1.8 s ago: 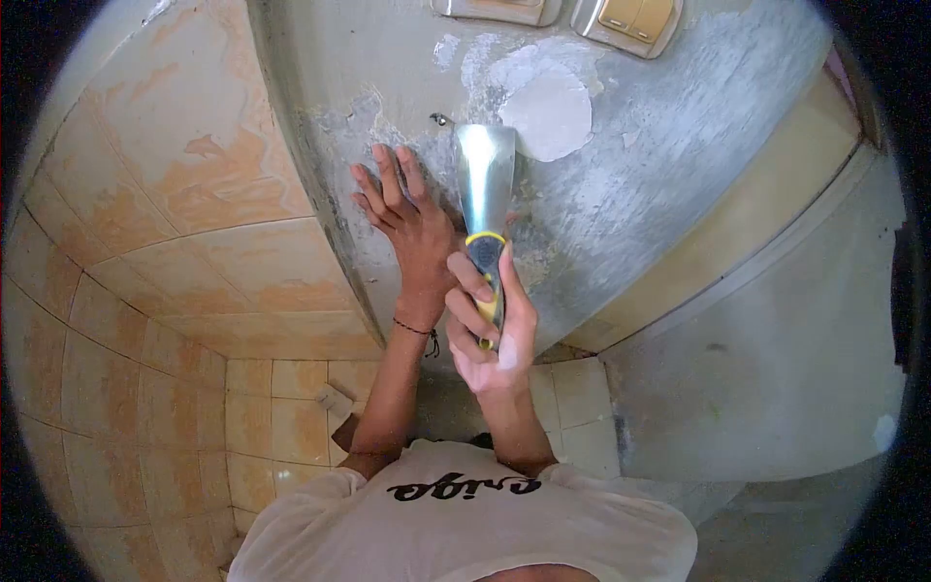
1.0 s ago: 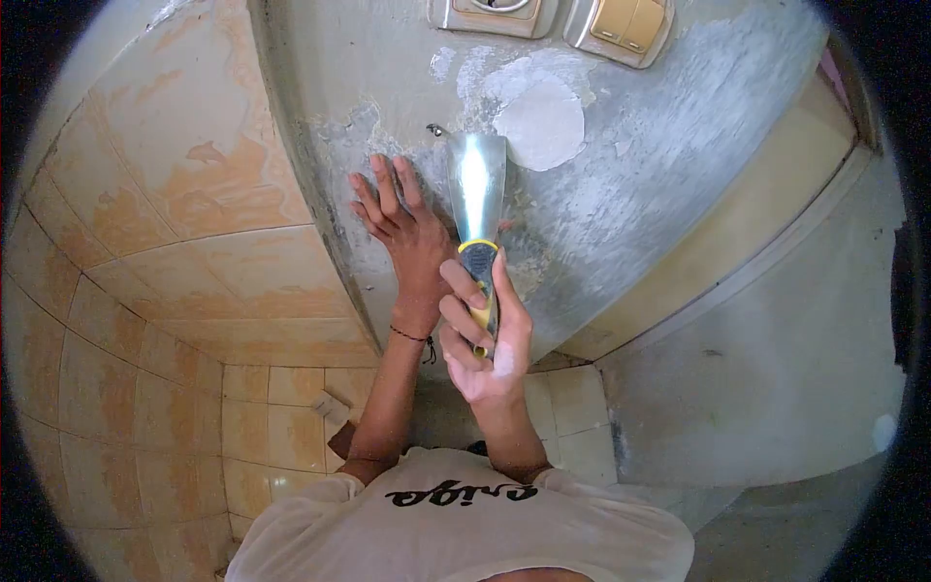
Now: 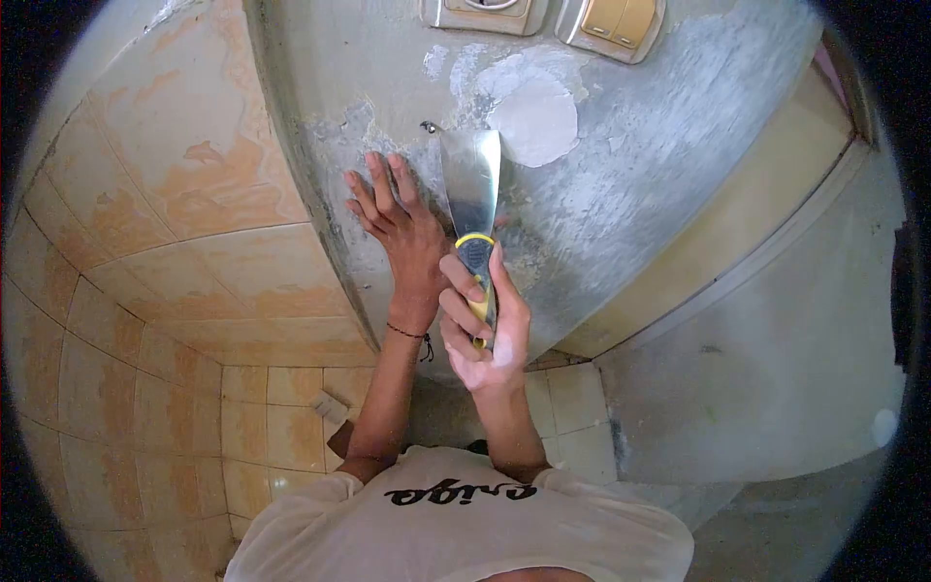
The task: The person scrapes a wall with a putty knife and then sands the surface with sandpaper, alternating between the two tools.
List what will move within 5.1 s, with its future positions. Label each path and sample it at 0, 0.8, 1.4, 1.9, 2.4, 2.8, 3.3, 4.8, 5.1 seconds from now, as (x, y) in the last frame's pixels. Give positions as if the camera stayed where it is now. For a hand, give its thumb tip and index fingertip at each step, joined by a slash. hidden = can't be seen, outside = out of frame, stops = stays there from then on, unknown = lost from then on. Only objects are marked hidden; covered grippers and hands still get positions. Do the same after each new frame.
putty knife with grey and yellow handle: (474, 234) (473, 235) (483, 240) (514, 214) (510, 203) (506, 212) (515, 213) (511, 207) (516, 214)
right hand: (504, 247)/(476, 264) (499, 251)/(470, 256) (515, 252)/(484, 251) (545, 230)/(514, 202) (541, 218)/(509, 232) (537, 225)/(510, 251) (551, 227)/(519, 258) (542, 223)/(514, 259) (549, 228)/(518, 254)

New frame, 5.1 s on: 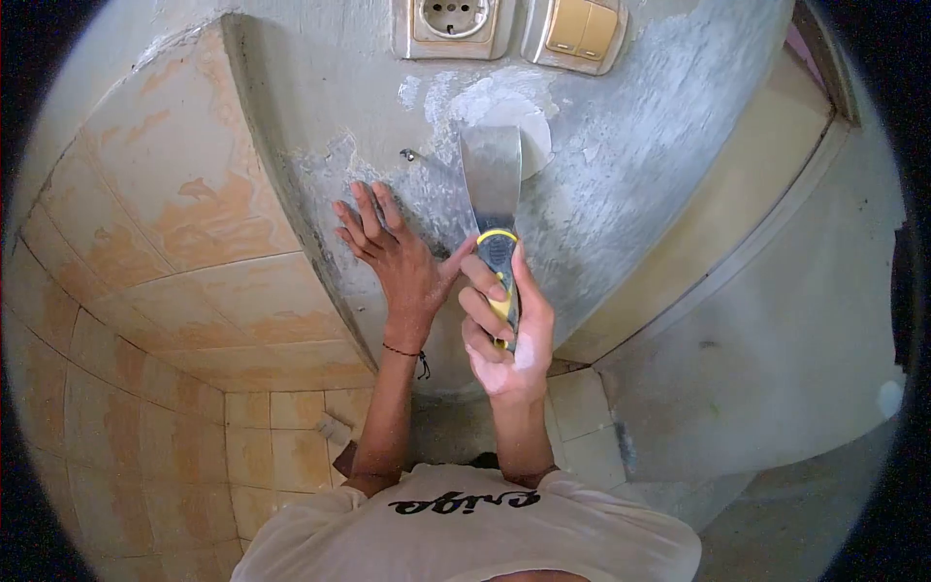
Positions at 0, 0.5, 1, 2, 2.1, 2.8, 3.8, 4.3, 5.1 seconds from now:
putty knife with grey and yellow handle: (496, 231) (495, 228) (492, 234) (486, 222) (488, 231) (489, 231) (490, 225) (490, 222) (486, 202)
right hand: (529, 242)/(500, 270) (529, 238)/(501, 274) (526, 243)/(497, 277) (520, 237)/(493, 278) (521, 242)/(494, 281) (525, 241)/(499, 283) (524, 239)/(500, 280) (521, 232)/(500, 268) (517, 216)/(489, 247)

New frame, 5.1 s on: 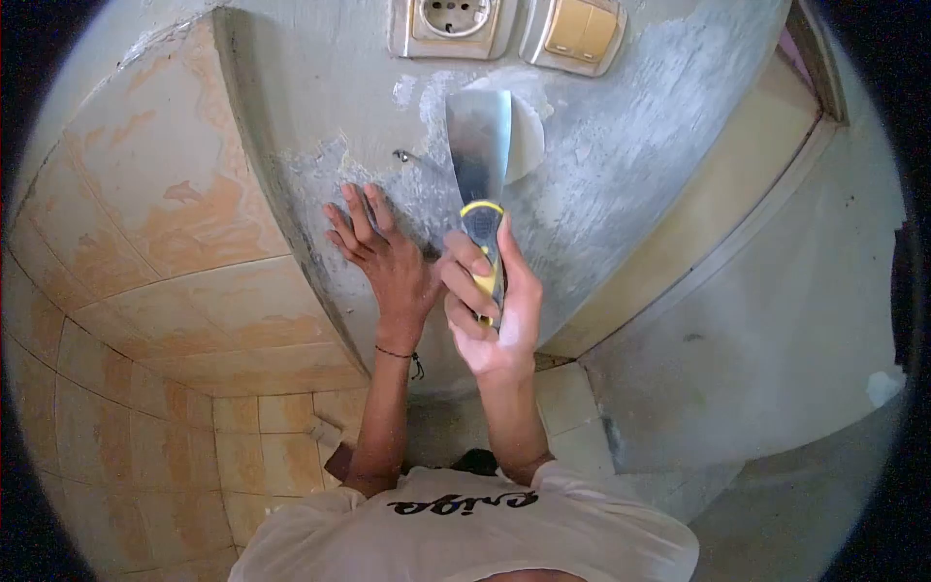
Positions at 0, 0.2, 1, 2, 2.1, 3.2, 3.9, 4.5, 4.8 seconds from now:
putty knife with grey and yellow handle: (482, 204) (491, 226) (508, 266) (512, 250) (523, 248) (524, 239) stops
right hand: (512, 218)/(485, 250) (523, 236)/(499, 274) (525, 282)/(508, 237) (544, 256)/(525, 206) (554, 253)/(532, 205) (550, 238)/(519, 190) (546, 235)/(505, 196) (544, 242)/(511, 197) (549, 238)/(514, 195)

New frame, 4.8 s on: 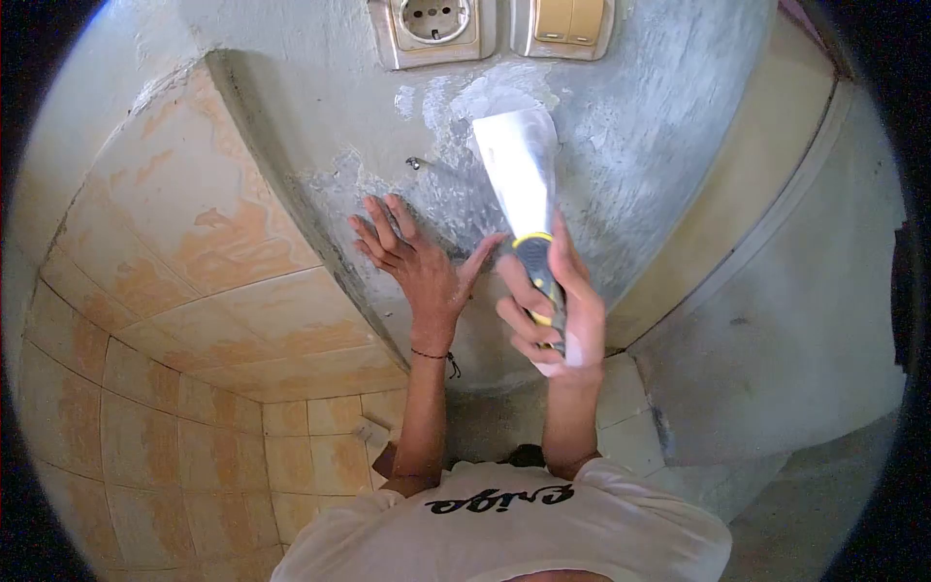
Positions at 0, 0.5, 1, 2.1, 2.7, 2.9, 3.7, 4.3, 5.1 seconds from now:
putty knife with grey and yellow handle: (532, 233) (527, 219) (541, 230) (554, 249) (530, 232) (515, 225) stops
right hand: (563, 232)/(524, 191) (559, 223)/(526, 182) (569, 234)/(540, 187) (586, 245)/(538, 202) (563, 237)/(537, 184) (550, 231)/(520, 184) (559, 218)/(520, 183) (546, 222)/(514, 179) (554, 219)/(512, 180)

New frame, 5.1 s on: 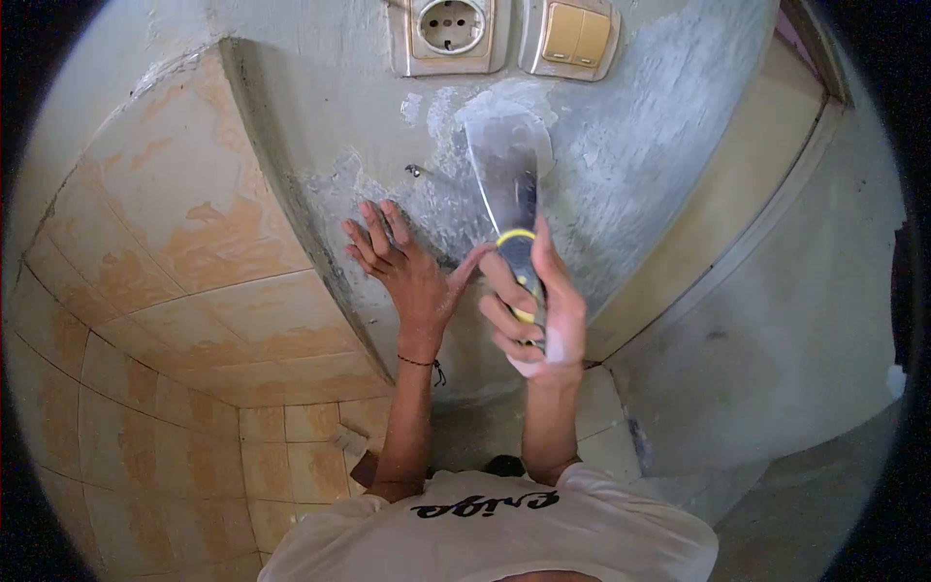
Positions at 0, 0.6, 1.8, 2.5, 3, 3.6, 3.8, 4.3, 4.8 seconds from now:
putty knife with grey and yellow handle: (514, 230) (512, 224) (537, 243) (557, 250) (523, 224) (538, 251) (552, 253) (527, 227) (534, 216)
right hand: (550, 231)/(511, 192) (547, 226)/(516, 192) (569, 242)/(531, 203) (593, 252)/(552, 205) (554, 224)/(520, 182) (570, 252)/(535, 212) (586, 252)/(553, 213) (559, 223)/(520, 193) (565, 208)/(525, 187)

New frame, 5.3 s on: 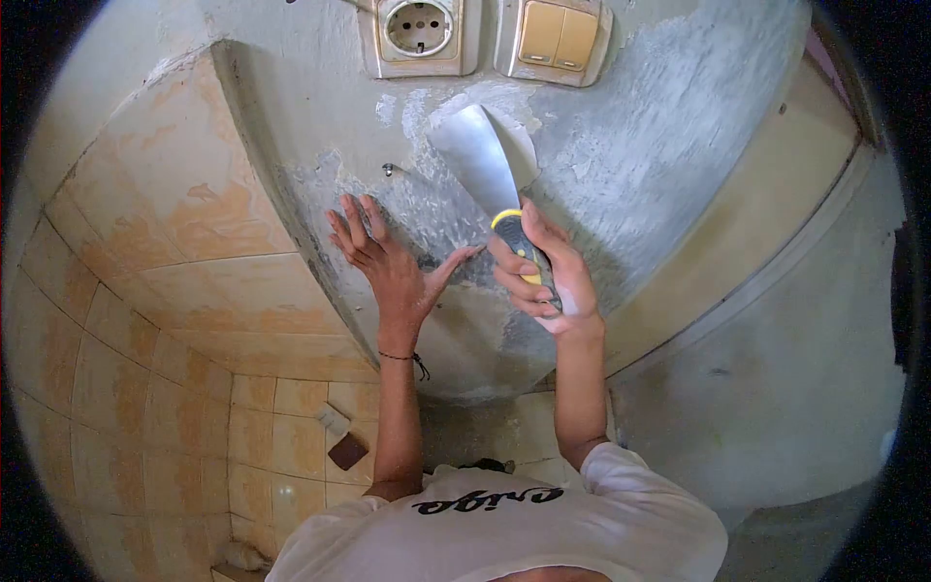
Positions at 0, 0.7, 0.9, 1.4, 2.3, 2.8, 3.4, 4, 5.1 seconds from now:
putty knife with grey and yellow handle: (505, 211) (518, 216) (508, 217) (494, 214) (467, 270) (439, 339) (444, 401) (459, 382) (483, 361)
brown sandpaper with white backing: (348, 451) (348, 451) (348, 451) (348, 451) (348, 451) (378, 435) (410, 418) (403, 416) (446, 363)
right hand: (537, 204)/(501, 209) (548, 204)/(531, 240) (541, 204)/(522, 245) (525, 207)/(501, 237) (488, 267)/(438, 273) (441, 344)/(431, 355) (449, 409)/(450, 414) (456, 389)/(461, 398) (490, 369)/(508, 331)

